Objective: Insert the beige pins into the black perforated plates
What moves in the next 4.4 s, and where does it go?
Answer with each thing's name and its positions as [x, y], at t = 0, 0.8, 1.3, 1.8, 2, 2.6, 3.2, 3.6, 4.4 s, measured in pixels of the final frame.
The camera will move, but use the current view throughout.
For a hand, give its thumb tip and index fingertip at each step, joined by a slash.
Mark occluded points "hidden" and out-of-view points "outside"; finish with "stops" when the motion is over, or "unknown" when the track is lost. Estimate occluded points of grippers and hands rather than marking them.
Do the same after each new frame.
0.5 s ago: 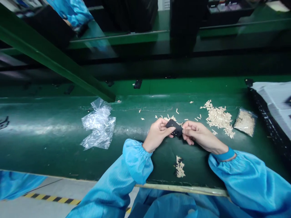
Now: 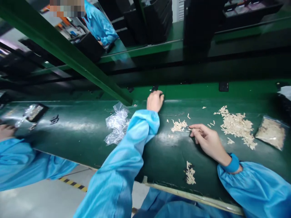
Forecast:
black perforated plate: [162, 115] [142, 100] stops
black perforated plate: [155, 89] [175, 132] [173, 135] [180, 139] [180, 137] [178, 131] [176, 130] [172, 126] [179, 132]
left hand: [163, 98]/[163, 96] [183, 126]/[178, 124] [185, 133]/[185, 130] [187, 147]/[184, 140] [189, 147]/[187, 141] [185, 137]/[183, 131] [186, 134]/[183, 130] [179, 128]/[175, 125] [186, 136]/[183, 132]
right hand: [192, 131]/[189, 129] [190, 163]/[186, 163] [193, 154]/[194, 156] [193, 144]/[193, 146] [194, 142]/[194, 143] [191, 140]/[191, 141] [190, 139]/[190, 140] [192, 137]/[192, 137] [192, 139]/[191, 141]

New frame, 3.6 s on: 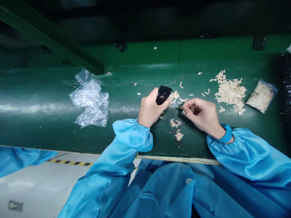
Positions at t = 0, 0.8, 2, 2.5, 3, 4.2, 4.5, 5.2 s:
black perforated plate: [164, 95] [174, 103] [172, 100] [173, 100] [169, 97] [176, 101] stops
left hand: [170, 100]/[165, 97] [178, 108]/[174, 104] [173, 105]/[170, 97] [180, 107]/[175, 98] [179, 105]/[173, 101] [175, 101]/[178, 101] stops
right hand: [184, 108]/[184, 109] [184, 111]/[183, 113] [188, 104]/[186, 103] [184, 104]/[185, 107] [182, 107]/[183, 107] [182, 114]/[184, 114] stops

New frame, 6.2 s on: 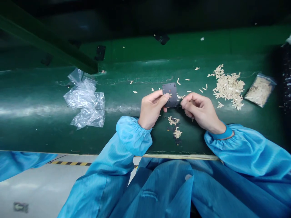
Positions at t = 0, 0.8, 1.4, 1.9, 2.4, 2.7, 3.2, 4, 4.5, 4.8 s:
black perforated plate: [170, 95] [172, 96] [173, 96] [173, 97] [175, 98] [175, 98] [170, 94] [175, 98] stops
left hand: [170, 94]/[172, 97] [173, 97]/[173, 94] [173, 97]/[174, 95] [173, 96]/[174, 98] [175, 98]/[177, 100] [176, 98]/[176, 101] [171, 95]/[161, 95] [174, 98]/[161, 100] [173, 98]/[162, 99] [174, 99]/[164, 100]
right hand: [181, 102]/[183, 105] [180, 104]/[183, 106] [182, 103]/[185, 107] [181, 107]/[185, 110] [182, 107]/[185, 110] [183, 104]/[185, 109] [189, 95]/[188, 100] [188, 98]/[192, 104] [183, 103]/[187, 109] [190, 95]/[189, 101]

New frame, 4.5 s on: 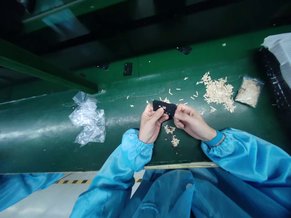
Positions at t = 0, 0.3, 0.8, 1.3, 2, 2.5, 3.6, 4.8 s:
black perforated plate: [165, 108] [166, 109] [167, 111] [165, 109] [164, 109] [163, 110] [204, 65] [204, 65]
black perforated plate: [128, 69] [128, 69] [128, 69] [128, 69] [128, 69] [128, 69] hidden [161, 127]
left hand: [164, 109]/[156, 110] [166, 109]/[158, 111] [168, 110]/[161, 112] [166, 108]/[158, 112] [165, 108]/[156, 112] [167, 109]/[158, 112] [147, 64]/[148, 61] [173, 124]/[170, 119]
right hand: [175, 113]/[180, 117] [180, 105]/[180, 110] [177, 112]/[178, 113] [176, 113]/[178, 110] [179, 106]/[179, 109] [175, 109]/[178, 112] [186, 99]/[184, 99] [178, 128]/[178, 130]

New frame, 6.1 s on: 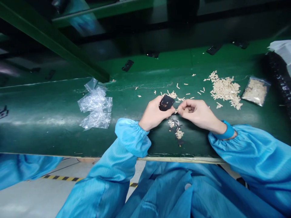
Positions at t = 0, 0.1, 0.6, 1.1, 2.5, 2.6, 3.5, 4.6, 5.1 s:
black perforated plate: [166, 103] [166, 102] [166, 102] [159, 98] [166, 101] stops
left hand: [176, 110]/[170, 106] [176, 109]/[170, 104] [177, 107]/[170, 103] [168, 101]/[163, 100] [179, 108]/[172, 103] [178, 107]/[171, 103] [175, 106]/[171, 103] [170, 97]/[172, 96] [168, 99]/[170, 106]
right hand: [179, 113]/[179, 114] [178, 114]/[179, 113] [177, 110]/[179, 110] [179, 109]/[181, 108] [180, 111]/[181, 110] [180, 110]/[180, 110] [188, 100]/[186, 104] [179, 105]/[180, 109] [177, 109]/[177, 111]

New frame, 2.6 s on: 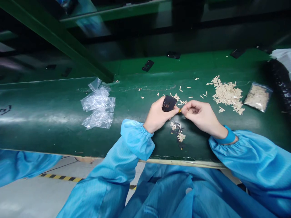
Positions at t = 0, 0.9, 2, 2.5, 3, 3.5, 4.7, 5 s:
left hand: [181, 110]/[174, 105] [178, 109]/[174, 105] [173, 100]/[175, 98] [171, 101]/[172, 109] [172, 103]/[172, 111] [173, 104]/[175, 110] [169, 98]/[172, 103] [174, 102]/[176, 106]
right hand: [182, 113]/[183, 113] [190, 104]/[189, 107] [182, 108]/[183, 112] [179, 111]/[179, 114] [180, 112]/[179, 114] [179, 112]/[178, 114] [185, 105]/[181, 107] [179, 112]/[182, 114]

